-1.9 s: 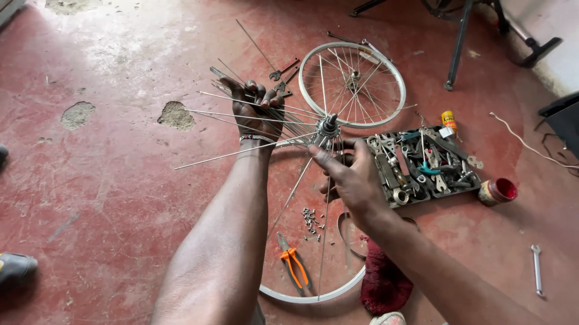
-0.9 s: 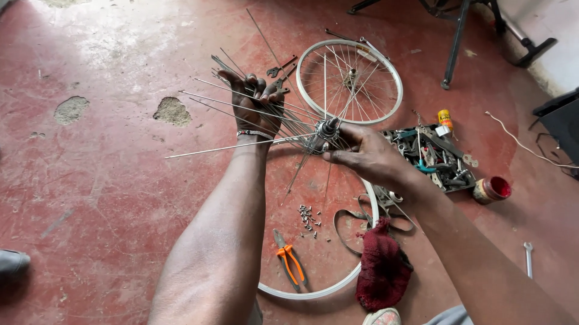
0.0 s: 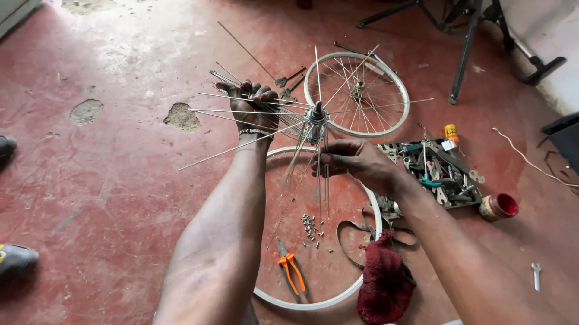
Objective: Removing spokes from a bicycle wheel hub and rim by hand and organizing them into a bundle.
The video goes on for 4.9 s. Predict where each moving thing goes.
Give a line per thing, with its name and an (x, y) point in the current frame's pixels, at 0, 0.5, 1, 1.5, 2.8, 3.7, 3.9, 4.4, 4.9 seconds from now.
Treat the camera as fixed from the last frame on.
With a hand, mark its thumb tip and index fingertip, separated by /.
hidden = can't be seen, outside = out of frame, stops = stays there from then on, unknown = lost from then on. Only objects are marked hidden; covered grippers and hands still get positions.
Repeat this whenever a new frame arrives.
silver bicycle hub with loose spokes: (316, 119) (315, 119) (339, 109) (355, 107) (379, 124) (416, 100) (395, 111) (346, 140) (322, 158)
left hand: (225, 78)/(244, 84) (214, 74)/(241, 81) (221, 71)/(255, 82) (234, 73)/(262, 92) (252, 103)/(289, 117) (325, 139)/(332, 114) (283, 165)/(282, 149) (322, 135)/(319, 118) (332, 128)/(328, 146)
right hand: (327, 157)/(319, 154) (342, 154)/(330, 145) (316, 128)/(328, 132) (333, 115)/(326, 118) (365, 106)/(362, 127) (394, 98)/(395, 107) (377, 118)/(379, 127) (336, 152)/(342, 152) (314, 174)/(333, 156)

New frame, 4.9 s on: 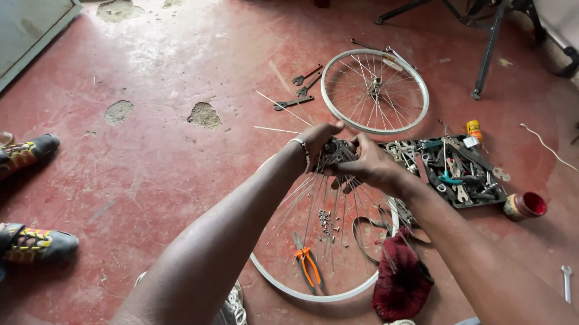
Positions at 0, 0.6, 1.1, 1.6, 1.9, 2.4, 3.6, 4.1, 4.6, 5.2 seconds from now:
silver bicycle hub with loose spokes: (337, 153) (328, 157) (319, 160) (334, 173) (327, 185) (329, 168) (314, 130) (326, 157) (330, 154) (330, 141)
left hand: (347, 123)/(343, 141) (316, 135)/(314, 131) (300, 126)/(312, 126) (311, 128)/(297, 127) (392, 160)/(393, 156) (393, 114)/(401, 119) (355, 39)/(353, 66) (371, 53)/(358, 85) (372, 78)/(375, 89) (353, 68)/(357, 88)
right hand: (328, 167)/(348, 150) (336, 177)/(354, 152) (344, 172)/(346, 176) (350, 170)/(354, 173) (359, 165)/(356, 159) (338, 152)/(341, 160) (377, 149)/(362, 144) (385, 101)/(377, 98) (329, 234)/(329, 213) (319, 270)/(321, 256)

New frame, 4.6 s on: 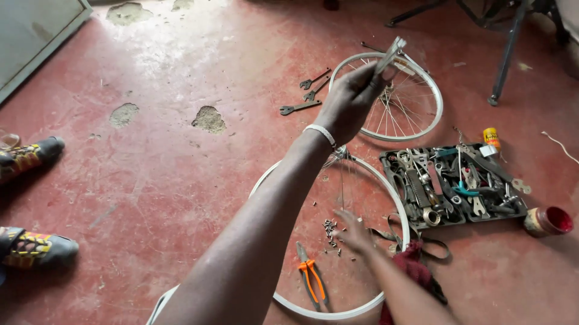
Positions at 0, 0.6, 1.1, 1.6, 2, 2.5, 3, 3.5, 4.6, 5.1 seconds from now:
silver bicycle hub with loose spokes: (338, 153) (338, 138) (334, 138) (343, 165) (324, 174) (326, 185) (324, 186) (322, 186) (330, 179) (330, 190)
handful of small metal spoke nipples: (330, 230) (342, 222) (349, 218) (392, 209) (407, 210) (428, 144) (433, 128) (449, 130) hidden hidden
left hand: (387, 71)/(390, 82) (365, 59)/(368, 81) (356, 54)/(363, 73) (378, 74)/(387, 78) (358, 75)/(364, 83) (379, 116)/(375, 114) (381, 118)/(377, 115) (379, 118)/(377, 116) (387, 133)/(386, 132) (391, 126)/(387, 126)
right hand: (333, 231)/(333, 209) (323, 269)/(326, 254) (349, 211)/(349, 209) (385, 196)/(386, 193) (404, 194)/(404, 187) (419, 118)/(414, 110) (422, 98)/(418, 101) (431, 97)/(428, 95) (401, 111)/(407, 112) (404, 102)/(410, 102)

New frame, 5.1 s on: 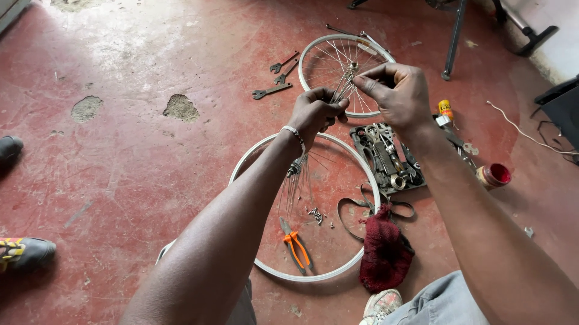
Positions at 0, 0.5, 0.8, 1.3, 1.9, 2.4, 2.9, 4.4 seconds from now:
silver bicycle hub with loose spokes: (296, 167) (299, 164) (300, 164) (298, 165) (308, 163) (304, 164) (310, 161) (301, 161)
left hand: (345, 101)/(342, 102) (346, 98)/(342, 99) (345, 96)/(340, 99) (343, 97)/(339, 99) (345, 89)/(352, 94) (354, 96)/(343, 92) (351, 95)/(348, 95) (345, 92)/(341, 96)
right hand: (353, 76)/(359, 77) (359, 67)/(363, 76) (371, 55)/(367, 75) (356, 68)/(360, 73) (360, 67)/(373, 73) (349, 64)/(361, 73) (366, 54)/(358, 71) (365, 65)/(370, 71)

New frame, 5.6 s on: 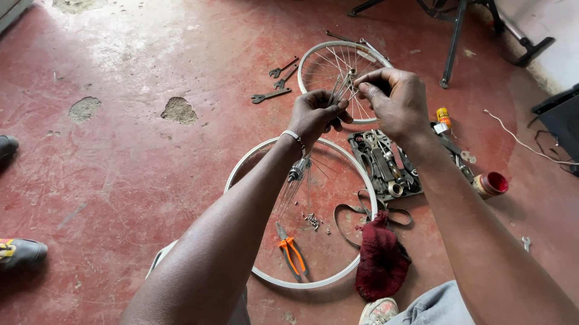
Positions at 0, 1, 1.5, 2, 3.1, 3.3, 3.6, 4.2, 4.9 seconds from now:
silver bicycle hub with loose spokes: (298, 169) (299, 169) (302, 167) (304, 167) stops
right hand: (360, 87)/(355, 83) (358, 85)/(364, 95) (386, 63)/(368, 91) (367, 73)/(370, 85) (351, 89)/(370, 85) (354, 86)/(371, 97) (353, 89)/(367, 94) (351, 87)/(370, 97) (374, 68)/(375, 94)

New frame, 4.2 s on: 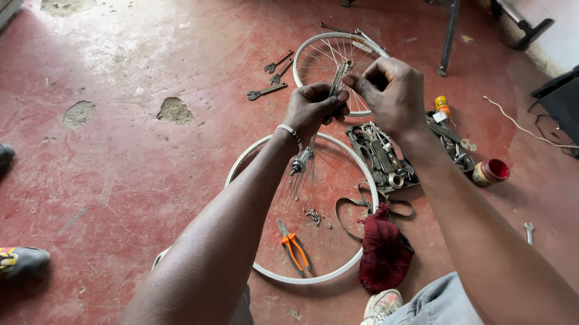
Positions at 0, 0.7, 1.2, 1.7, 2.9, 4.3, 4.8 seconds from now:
left hand: (345, 95)/(343, 98) (345, 95)/(344, 95) (341, 83)/(348, 94) (344, 95)/(343, 93) (344, 105)/(339, 106) (342, 97)/(339, 102) (343, 93)/(339, 99)
right hand: (344, 80)/(363, 89) (366, 59)/(368, 85) (383, 73)/(381, 70) (369, 69)/(370, 72) (360, 91)/(362, 91) (354, 79)/(359, 86) (358, 75)/(361, 77)

